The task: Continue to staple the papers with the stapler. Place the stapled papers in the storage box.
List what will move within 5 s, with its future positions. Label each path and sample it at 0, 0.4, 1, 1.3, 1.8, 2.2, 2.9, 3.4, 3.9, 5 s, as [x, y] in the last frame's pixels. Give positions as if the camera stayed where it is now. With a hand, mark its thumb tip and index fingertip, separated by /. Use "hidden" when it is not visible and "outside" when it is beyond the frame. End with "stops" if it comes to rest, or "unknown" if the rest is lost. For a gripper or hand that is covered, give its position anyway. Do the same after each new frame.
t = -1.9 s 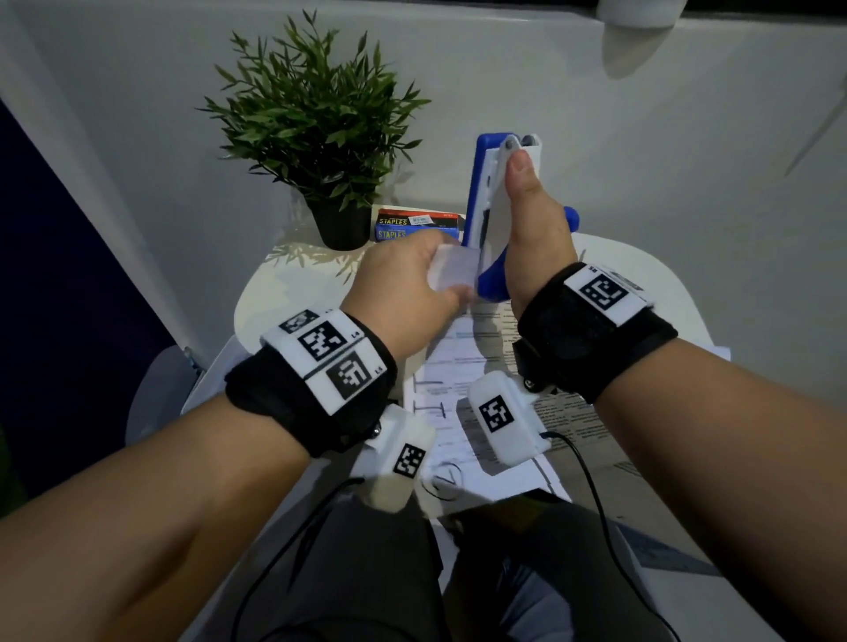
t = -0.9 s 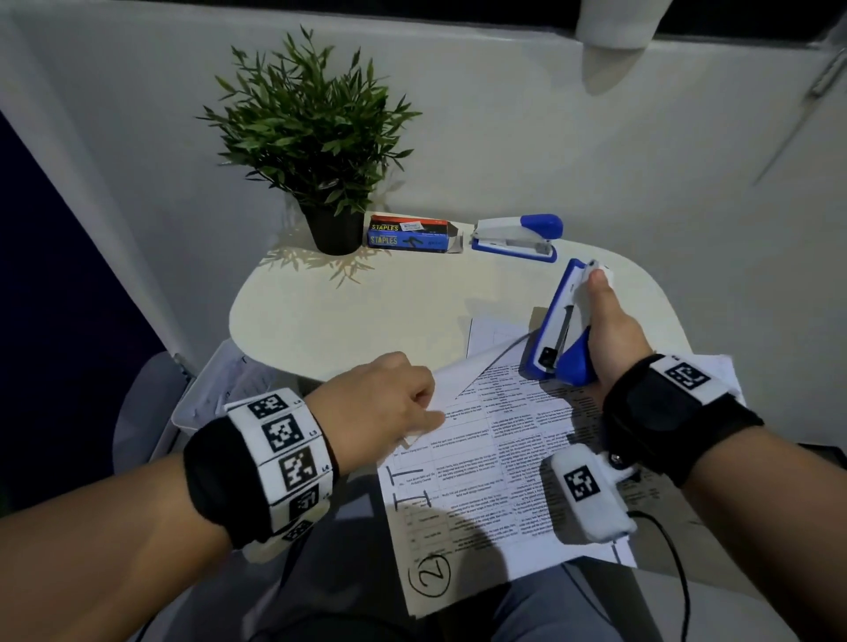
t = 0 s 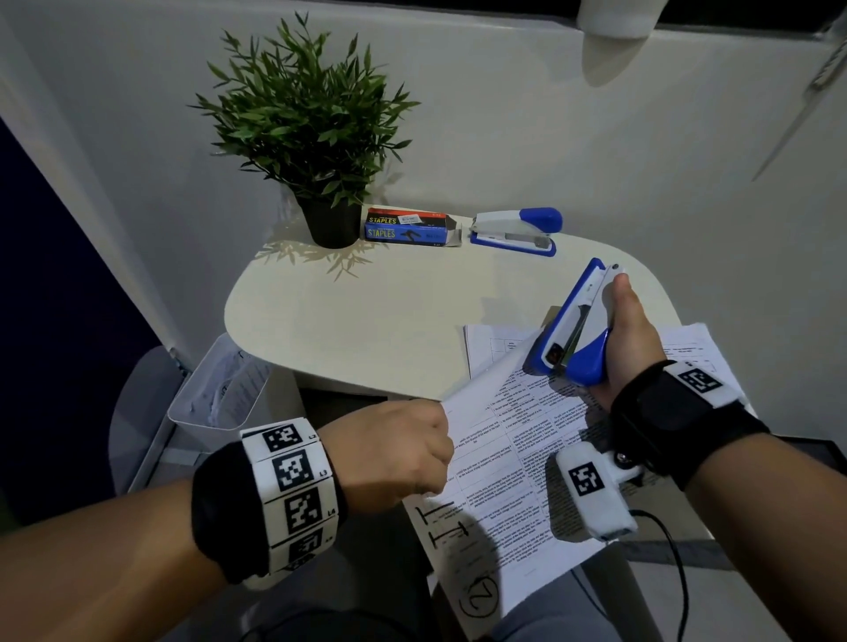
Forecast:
blue and white stapler: [577, 324] [574, 317] [542, 302] [481, 318] [463, 313] stops
printed papers marked "II": [516, 477] [485, 457] [297, 342] [261, 362] [88, 349] outside [185, 376] [187, 374] [190, 378] [239, 366]
left hand: [440, 464]/[431, 488] [407, 388]/[408, 374] [145, 292]/[145, 282] [85, 323]/[86, 316] outside outside [119, 381]/[124, 371] [120, 380]/[118, 363] [160, 340]/[182, 326] [237, 352]/[225, 345]
right hand: [618, 270]/[562, 297] [615, 268]/[567, 292] [533, 282]/[533, 286] [463, 296]/[474, 310] [293, 230]/[331, 237] [203, 350]/[219, 303] [164, 356]/[217, 324] [162, 358]/[218, 332] [155, 357]/[216, 335] [161, 363]/[228, 338]

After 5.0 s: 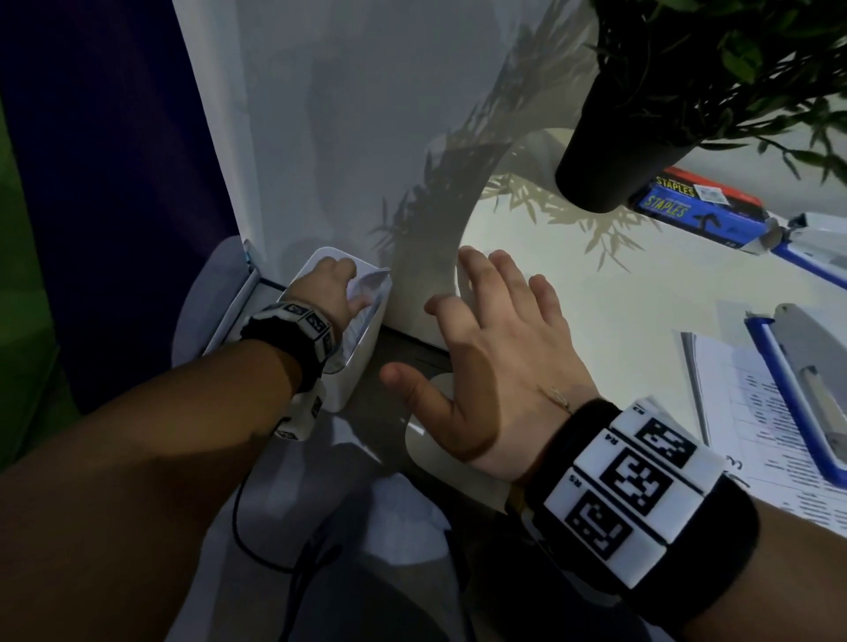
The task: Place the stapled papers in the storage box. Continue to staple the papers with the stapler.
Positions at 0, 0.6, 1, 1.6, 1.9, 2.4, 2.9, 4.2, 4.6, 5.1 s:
blue and white stapler: [810, 389] [810, 389] [810, 389] [810, 389] [810, 389] outside outside outside outside outside
printed papers marked "II": [360, 307] [350, 300] [339, 323] stops
printed papers marked "TASKLIST": [761, 430] [761, 430] [761, 430] [761, 430] [761, 430] [761, 430] [735, 487] [790, 535] [779, 523] [786, 520]
left hand: [366, 292]/[349, 277] [345, 331]/[338, 315] unknown
right hand: [385, 360]/[433, 313] [388, 354]/[436, 301] [386, 355]/[434, 299] [426, 326]/[443, 282] outside outside outside outside outside outside

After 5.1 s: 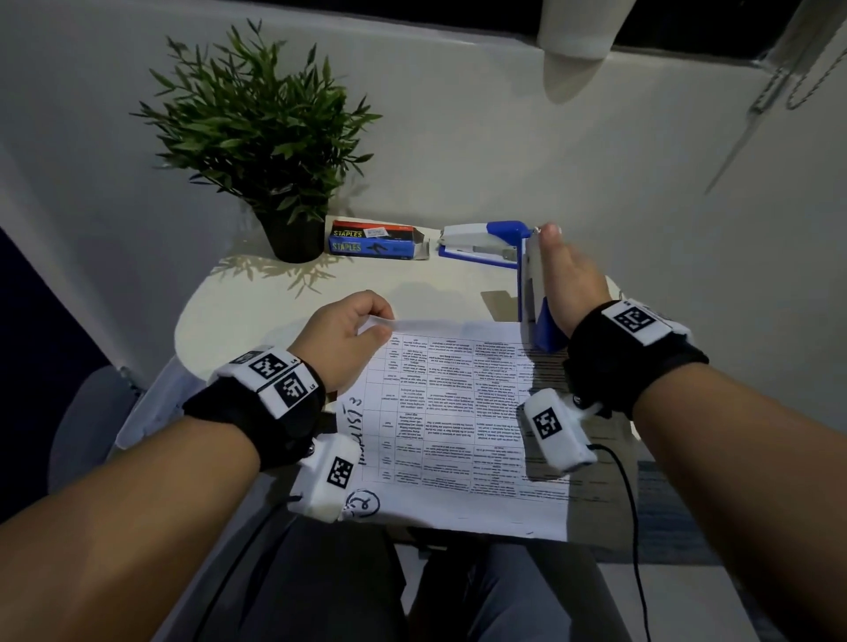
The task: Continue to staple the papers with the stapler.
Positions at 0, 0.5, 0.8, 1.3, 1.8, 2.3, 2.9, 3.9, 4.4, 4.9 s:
blue and white stapler: [536, 291] [541, 292] [586, 294] [586, 311] [586, 311] [586, 311] [586, 311] [581, 317] [596, 255] [548, 290]
printed papers marked "TASKLIST": [476, 426] [472, 427] [473, 430] [488, 436] [490, 442] [480, 463] [476, 475] [501, 479] [497, 462] [507, 452]
left hand: [386, 324]/[392, 327] [386, 326]/[392, 329] [387, 326]/[393, 331] [388, 328]/[399, 326] [383, 327]/[392, 331] [373, 352]/[382, 359] [372, 371]/[395, 377] [426, 367]/[428, 367] [446, 352]/[444, 362] [480, 329]/[480, 334]
right hand: [553, 219]/[532, 250] [536, 238]/[530, 282] [598, 221]/[577, 273] [609, 306]/[616, 310] [584, 319]/[576, 317] [554, 369]/[539, 376] [572, 428]/[559, 422] [573, 338]/[573, 344] [563, 289]/[559, 277] [541, 251]/[526, 262]

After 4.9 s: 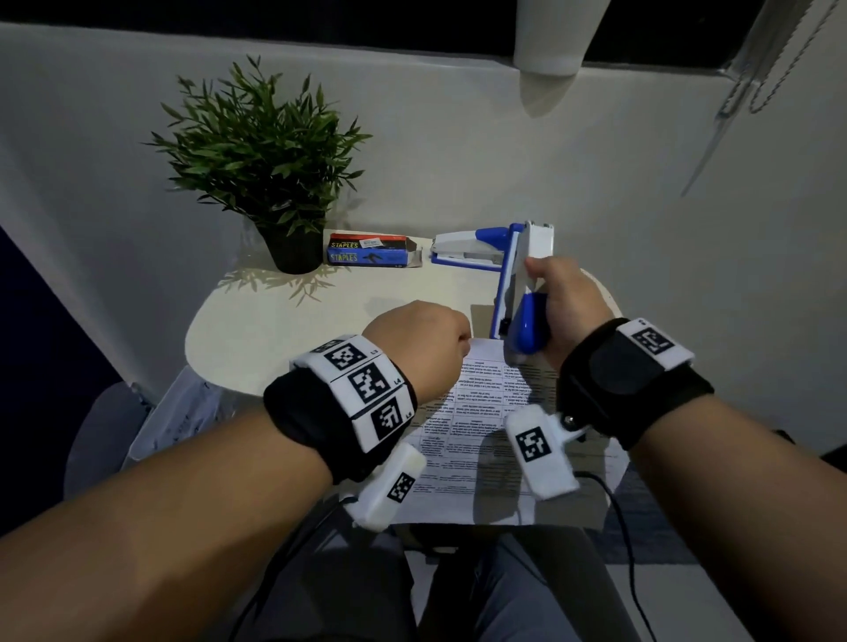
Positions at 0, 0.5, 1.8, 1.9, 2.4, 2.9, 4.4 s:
blue and white stapler: [524, 286] [521, 282] [591, 285] [578, 273] [549, 320] [596, 318] [551, 320]
printed papers marked "TASKLIST": [487, 430] [486, 422] [489, 428] [469, 430] [461, 437] [452, 439] [494, 450]
left hand: [466, 326]/[468, 332] [464, 311]/[467, 314] [436, 318]/[438, 324] [415, 320]/[420, 326] [404, 331]/[408, 339] [427, 327]/[435, 328] [362, 354]/[374, 360]
right hand: [519, 252]/[509, 263] [538, 215]/[507, 260] [591, 235]/[593, 249] [564, 271]/[584, 263] [548, 336]/[547, 302] [499, 343]/[491, 341] [543, 331]/[569, 311]

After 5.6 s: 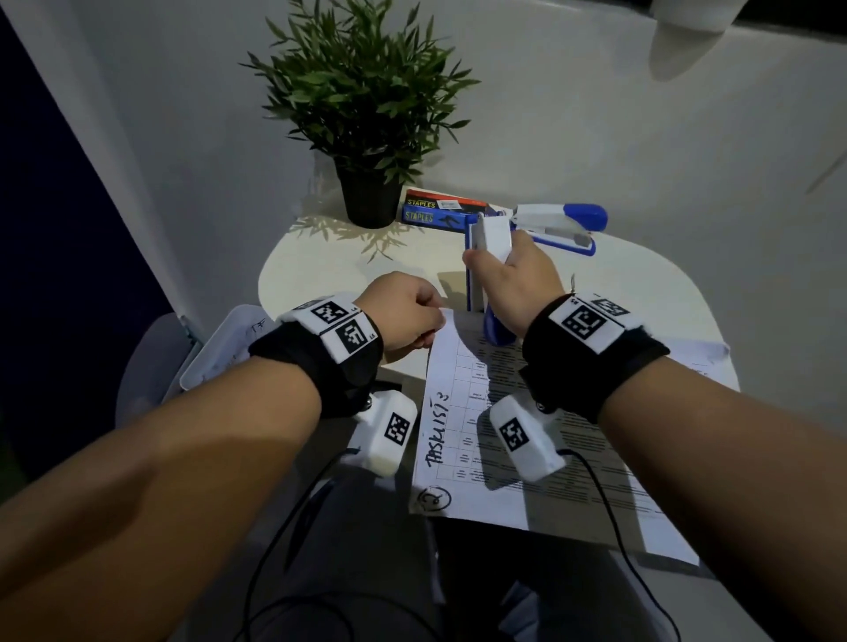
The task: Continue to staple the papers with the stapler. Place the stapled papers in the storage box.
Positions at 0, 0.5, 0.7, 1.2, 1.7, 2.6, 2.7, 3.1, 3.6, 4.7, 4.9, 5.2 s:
blue and white stapler: [487, 275] [459, 280] [451, 281] [452, 268] [467, 245] [612, 305] [634, 319] stops
printed papers marked "TASKLIST": [549, 437] [545, 435] [540, 429] [541, 434] [543, 427] [527, 421] [527, 420] [507, 425] [507, 429] [534, 347] stops
left hand: [434, 318]/[440, 326] [435, 318]/[440, 324] [434, 316]/[441, 321] [474, 325]/[460, 304] [499, 321]/[478, 310] [449, 306]/[448, 299] [447, 308]/[446, 306] [447, 310]/[446, 305] [446, 311]/[442, 311] [330, 277]/[336, 271] [227, 272]/[226, 266] [180, 329]/[182, 327]
right hand: [469, 241]/[490, 240] [451, 223]/[465, 266] [464, 216]/[469, 266] [476, 202]/[473, 261] [496, 177]/[470, 246] [587, 302]/[607, 278] [572, 274]/[576, 244] [460, 295]/[461, 295] [474, 300]/[471, 299] [320, 278]/[335, 283] [284, 328]/[284, 287] [292, 334]/[274, 282]

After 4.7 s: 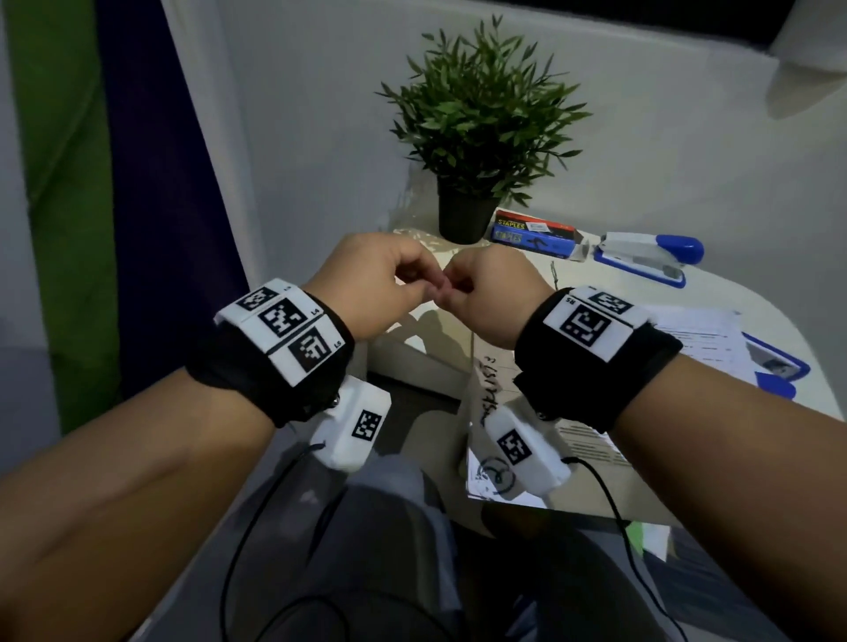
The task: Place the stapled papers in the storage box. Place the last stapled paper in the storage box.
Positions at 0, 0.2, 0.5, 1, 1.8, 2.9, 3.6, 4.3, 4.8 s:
printed papers marked "TASKLIST": [609, 424] [609, 424] [609, 424] [609, 424] [609, 424] [626, 436] [616, 439] [606, 454] [587, 426]
left hand: [443, 288]/[452, 283] [346, 275]/[351, 269] [284, 322]/[285, 320] [299, 330]/[301, 333] [447, 284]/[459, 259] [482, 355]/[518, 344] [475, 363]/[544, 350] [474, 364]/[545, 357] [485, 329]/[473, 325]
right hand: [431, 288]/[442, 293] [388, 330]/[388, 292] [388, 337]/[375, 287] [385, 338]/[375, 281] [497, 274]/[481, 262] [604, 403]/[572, 353] [627, 393]/[579, 359] [678, 408]/[615, 368] [634, 346]/[612, 334]

